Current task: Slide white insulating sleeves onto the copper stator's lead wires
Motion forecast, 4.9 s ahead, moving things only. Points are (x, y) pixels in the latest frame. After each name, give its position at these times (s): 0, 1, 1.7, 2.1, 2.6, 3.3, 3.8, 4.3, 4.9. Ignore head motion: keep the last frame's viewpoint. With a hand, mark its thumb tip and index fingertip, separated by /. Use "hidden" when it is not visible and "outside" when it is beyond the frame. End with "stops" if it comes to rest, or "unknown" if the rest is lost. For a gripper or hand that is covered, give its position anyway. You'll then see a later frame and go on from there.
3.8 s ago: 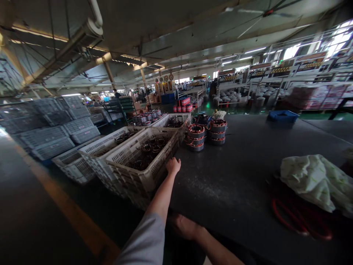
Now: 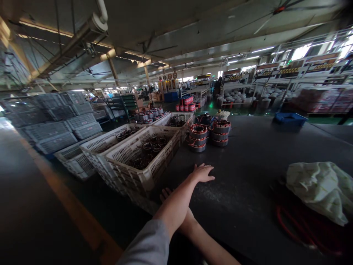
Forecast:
left hand: (216, 179)/(215, 167) (215, 178)/(215, 167) (222, 181)/(220, 176) (224, 181)/(220, 179) (225, 181)/(220, 180) (219, 179)/(218, 177) (223, 181)/(219, 181) (220, 182)/(219, 180) (222, 179)/(220, 178)

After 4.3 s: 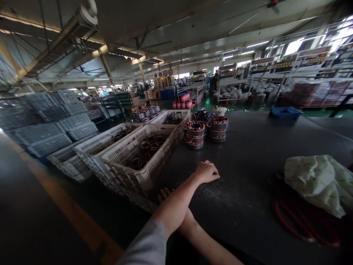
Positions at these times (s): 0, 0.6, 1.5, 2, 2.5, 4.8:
left hand: (219, 179)/(218, 177) (221, 176)/(218, 176) (220, 178)/(217, 176) (220, 180)/(217, 179) (219, 178)/(217, 178) (208, 147)/(204, 155)

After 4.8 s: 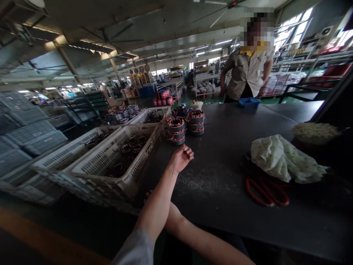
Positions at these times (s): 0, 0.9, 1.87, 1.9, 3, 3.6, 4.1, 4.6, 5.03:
left hand: (186, 144)/(184, 152) (187, 146)/(183, 150) (178, 140)/(177, 147) (178, 140)/(177, 147) (175, 140)/(174, 152) (156, 140)/(172, 129) (178, 140)/(179, 153) (177, 138)/(196, 135) (179, 139)/(185, 152)

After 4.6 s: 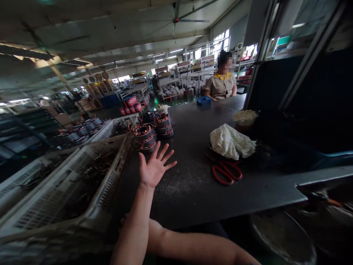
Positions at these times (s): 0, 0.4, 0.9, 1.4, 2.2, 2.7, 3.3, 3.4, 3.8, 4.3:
left hand: (141, 150)/(161, 142) (145, 150)/(152, 162) (126, 155)/(146, 142) (186, 165)/(182, 155) unknown
right hand: (127, 236)/(121, 229) (127, 239)/(121, 229) (126, 245)/(121, 232) (129, 241)/(122, 227) (132, 248)/(123, 230) unknown

